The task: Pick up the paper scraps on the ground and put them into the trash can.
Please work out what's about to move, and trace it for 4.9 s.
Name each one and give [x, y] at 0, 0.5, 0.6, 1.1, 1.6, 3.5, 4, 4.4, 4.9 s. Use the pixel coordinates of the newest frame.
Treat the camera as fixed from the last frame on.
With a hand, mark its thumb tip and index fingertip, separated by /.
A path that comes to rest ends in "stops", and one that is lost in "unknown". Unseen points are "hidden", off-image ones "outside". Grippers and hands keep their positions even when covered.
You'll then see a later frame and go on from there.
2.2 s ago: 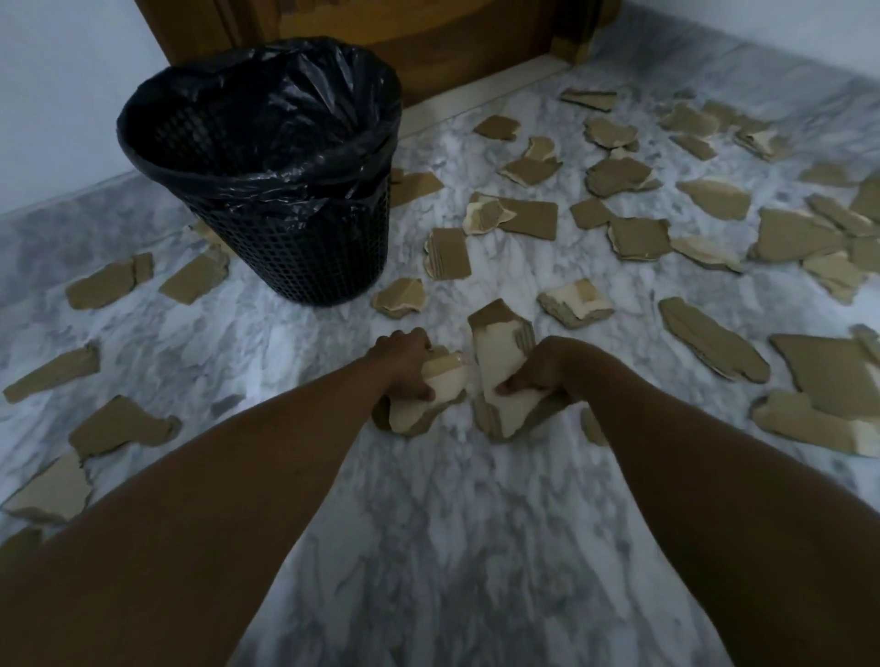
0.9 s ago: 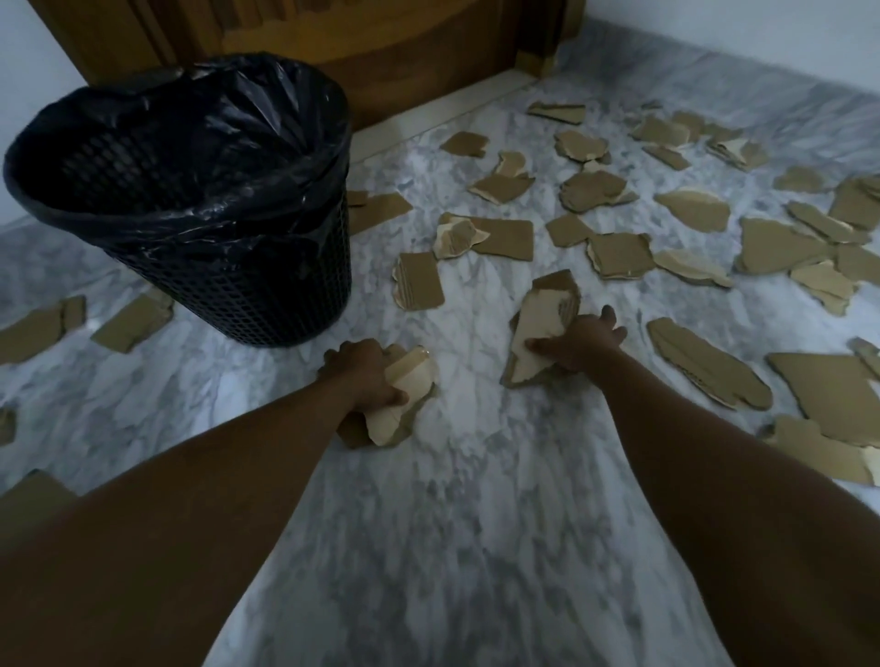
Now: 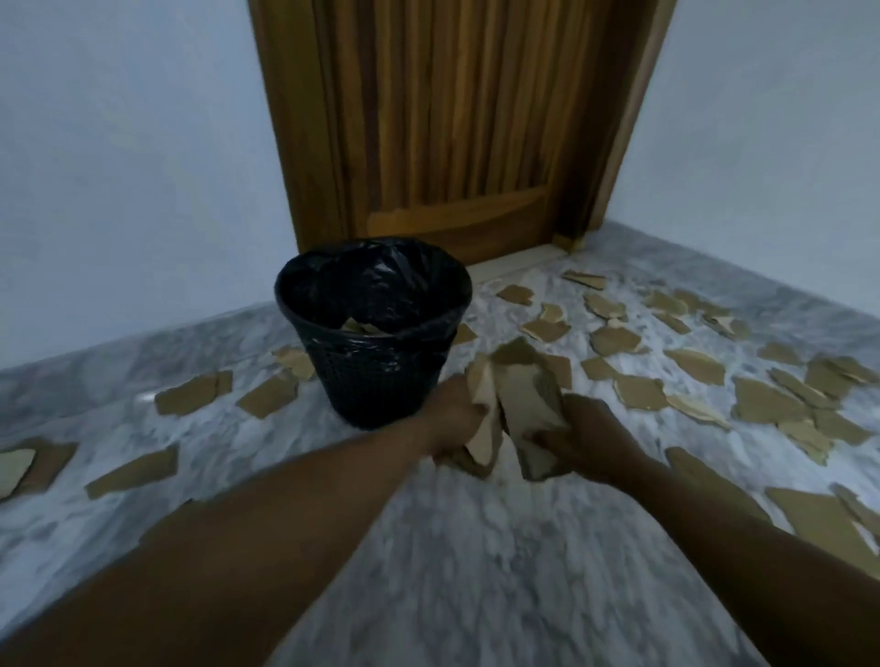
small bunch of tan and cream cardboard scraps: [474, 417] [324, 279] hidden hidden hidden hidden hidden hidden hidden
stack of long cream and brown cardboard scraps: [529, 408] [373, 254] hidden hidden hidden hidden hidden hidden hidden
bunch of brown cardboard scraps: [172, 520] [172, 520] [172, 520] [172, 520] [172, 520] hidden hidden hidden outside
bunch of jagged cardboard scraps: [190, 533] [190, 533] [190, 533] [190, 533] [190, 533] hidden hidden [81, 543] [54, 537]
left hand: [485, 403]/[471, 382] [321, 241]/[330, 244] [286, 251]/[304, 260] [161, 350]/[165, 351] [15, 647]/[52, 586] unknown
right hand: [530, 430]/[549, 422] [353, 243]/[376, 247] [336, 246]/[360, 243] [154, 333]/[182, 326] [132, 532]/[116, 515] unknown

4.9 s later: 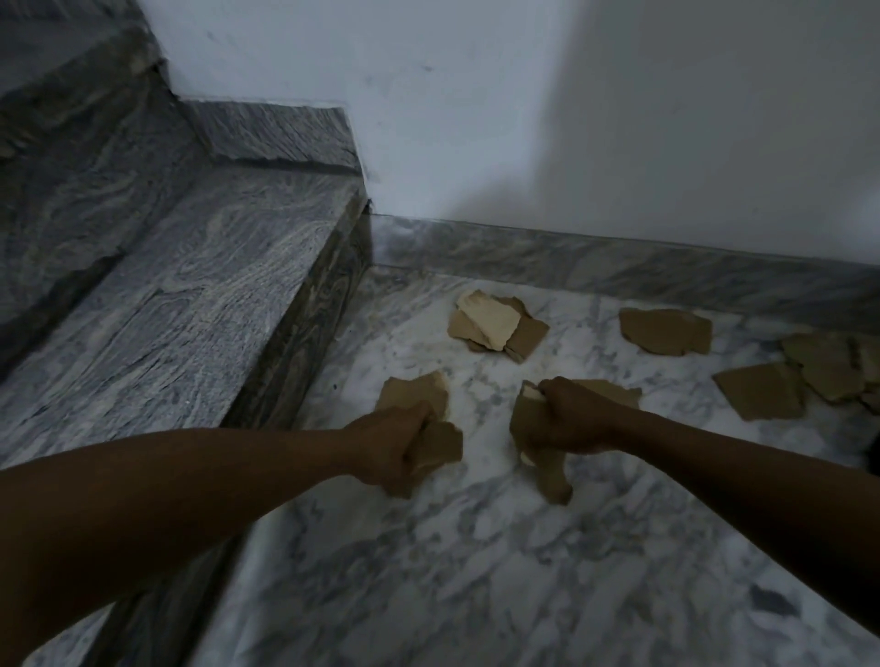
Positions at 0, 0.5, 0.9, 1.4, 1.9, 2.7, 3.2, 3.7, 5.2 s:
bunch of brown cardboard scraps: [419, 429] [322, 393] [390, 380] [455, 405] [550, 352] [544, 366] [482, 361] [527, 364] [819, 312]
bunch of jagged cardboard scraps: [542, 437] [410, 428] [498, 396] [600, 407] [599, 415] [599, 379] [531, 414] [552, 416] [761, 407]
left hand: [412, 484]/[422, 429] [334, 411]/[340, 386] [414, 403]/[409, 358] [428, 430]/[424, 378] [495, 389]/[494, 355] [491, 407]/[498, 370] [436, 397]/[434, 373] [468, 393]/[476, 375] [671, 348]/[658, 336]
right hand: [524, 432]/[534, 391] [396, 441]/[391, 383] [494, 397]/[494, 344] [580, 413]/[598, 367] [583, 414]/[588, 392] [584, 384]/[588, 369] [523, 422]/[510, 376] [535, 421]/[512, 381] [742, 412]/[752, 370]

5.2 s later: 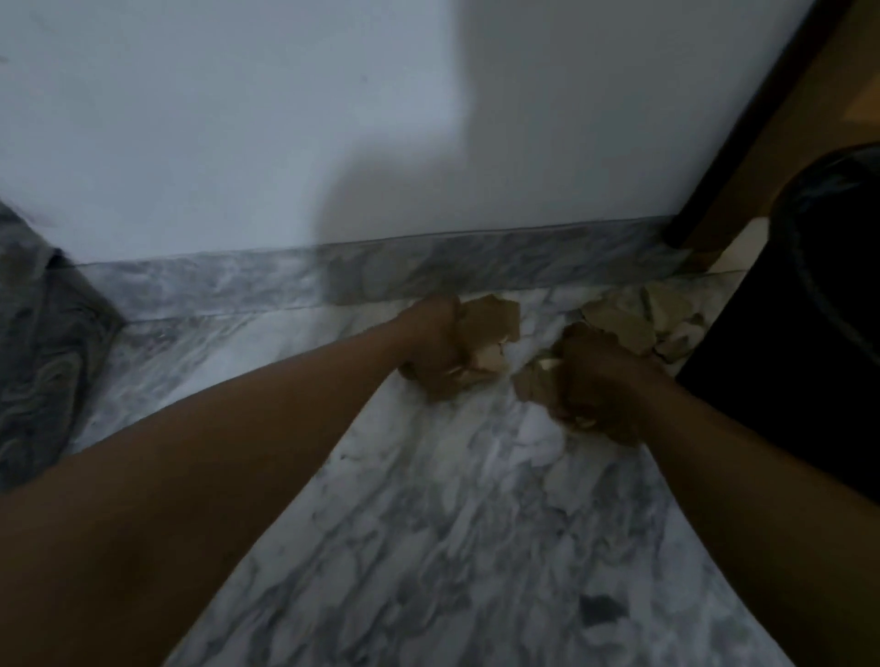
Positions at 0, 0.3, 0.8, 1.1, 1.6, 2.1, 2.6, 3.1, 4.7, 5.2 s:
black mesh trash can with liner: [797, 323] [797, 323] [797, 323] [797, 323] [797, 323] [797, 323] [797, 323] [797, 323] outside outside
bunch of brown cardboard scraps: [467, 347] [484, 343] [473, 361] [508, 329] [516, 338] [525, 345] [509, 373] [563, 73] hidden hidden
bunch of jagged cardboard scraps: [564, 392] [567, 394] [550, 381] [550, 383] [570, 376] [569, 406] [543, 427] [641, 107] hidden hidden
left hand: [470, 350]/[459, 338] [494, 360]/[474, 317] [477, 407]/[448, 326] [505, 353]/[511, 266] [493, 347]/[506, 310] [520, 342]/[528, 313] [524, 356]/[501, 323] [624, 63]/[563, 99] outside outside
right hand: [554, 398]/[561, 347] [559, 406]/[569, 354] [559, 394]/[570, 336] [553, 424]/[567, 383] [565, 358]/[579, 312] [550, 359]/[578, 325] [526, 402]/[539, 364] [656, 112]/[696, 39] unknown

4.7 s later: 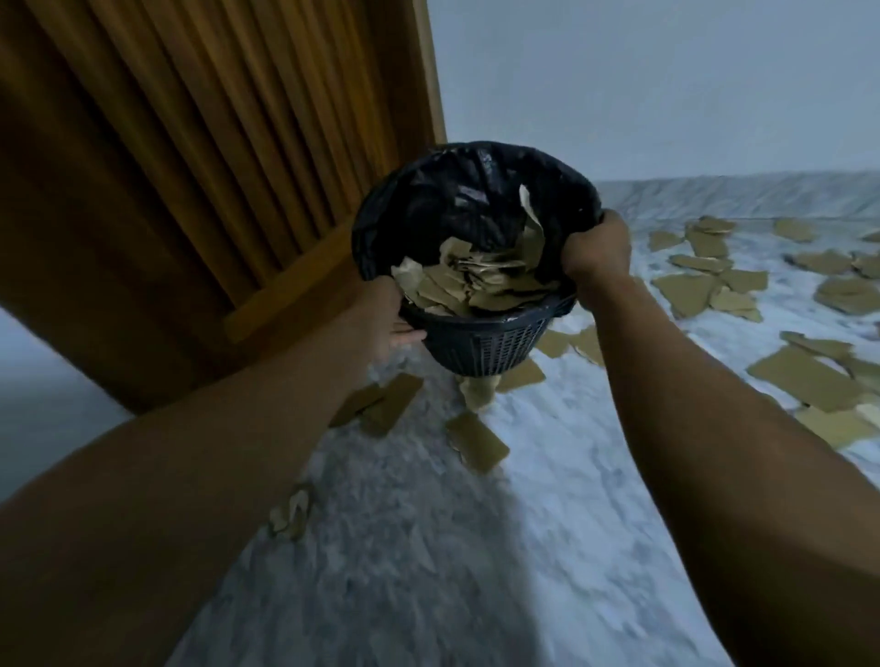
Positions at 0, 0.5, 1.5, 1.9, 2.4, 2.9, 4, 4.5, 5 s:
black mesh trash can with liner: [478, 259] [636, 340] [597, 360] stops
bunch of crumpled pale cardboard scraps: [289, 513] hidden hidden [299, 509] [303, 492] [322, 490] [413, 402] [425, 423] [377, 407]
stack of rectangular cardboard scraps: [477, 441] [477, 441] [477, 441] [461, 427] [449, 451] [438, 457] [479, 399] [483, 412] [469, 434]
left hand: [398, 296]/[407, 296] [560, 323]/[552, 333] [336, 465]/[329, 432] [293, 529]/[301, 471] [319, 481]/[300, 483] [321, 516]/[314, 467] [418, 402]/[406, 390] [433, 413]/[414, 391] [382, 406]/[366, 392]
right hand: [575, 241]/[583, 222] [779, 318]/[792, 316] [416, 375]/[421, 353] [419, 445]/[446, 424] [409, 468]/[456, 433] [411, 469]/[446, 436] [460, 386]/[470, 364] [466, 410]/[485, 379] [452, 434]/[478, 415]

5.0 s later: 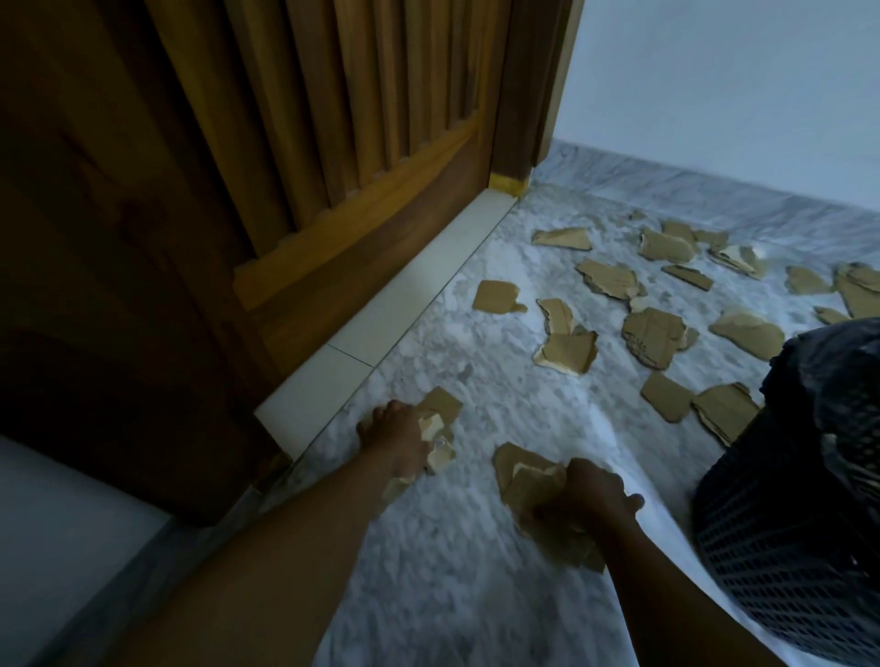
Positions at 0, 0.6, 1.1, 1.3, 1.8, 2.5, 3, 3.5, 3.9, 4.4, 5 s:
black mesh trash can with liner: [800, 481] [800, 481] [800, 481] [800, 481] [800, 481] [879, 507] outside outside outside outside outside
bunch of crumpled pale cardboard scraps: [426, 437] [429, 448] [450, 463] [448, 453] [869, 241] hidden hidden hidden hidden hidden hidden
stack of rectangular cardboard scraps: [543, 502] [537, 511] [543, 529] [536, 489] outside hidden hidden hidden hidden hidden hidden
left hand: [437, 441]/[412, 409] [428, 453]/[411, 423] [450, 482]/[422, 450] [448, 472]/[427, 450] [868, 305]/[836, 314] [820, 457]/[801, 461] outside outside outside outside outside
right hand: [533, 511]/[566, 487] [524, 494]/[551, 491] [554, 486]/[552, 515] [557, 469]/[555, 475] outside outside outside outside unknown

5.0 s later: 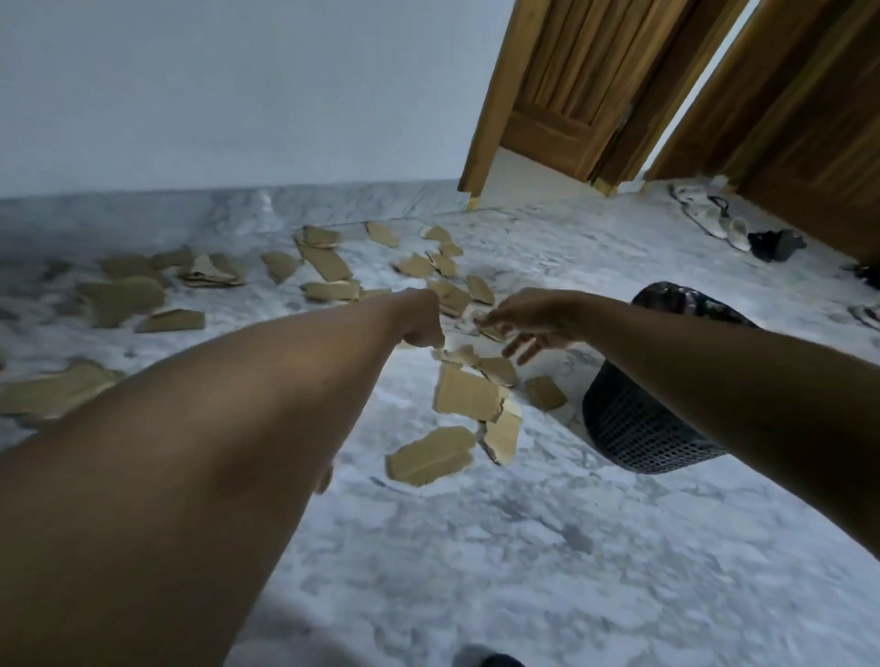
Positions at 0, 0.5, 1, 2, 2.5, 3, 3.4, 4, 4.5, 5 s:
stack of flat brown cardboard scraps: hidden [231, 496] [202, 487] [107, 507] [109, 551] outside outside outside outside outside
stack of torn brown cardboard scraps: [291, 458] [291, 458] [303, 467] [217, 418] [212, 447] [14, 540] [37, 501] [43, 396] [72, 394] [159, 410]
left hand: [444, 330]/[427, 327] [244, 445]/[202, 417] [254, 471]/[228, 477] [124, 459]/[103, 476] [124, 520]/[70, 522] outside outside outside outside outside
right hand: [479, 324]/[491, 321] [290, 438]/[279, 401] [298, 463]/[273, 438] [214, 420]/[227, 404] [211, 442]/[217, 431] [3, 527]/[25, 509] [1, 495]/[31, 479] [47, 396]/[47, 379] [57, 387]/[74, 377] [144, 413]/[163, 397]

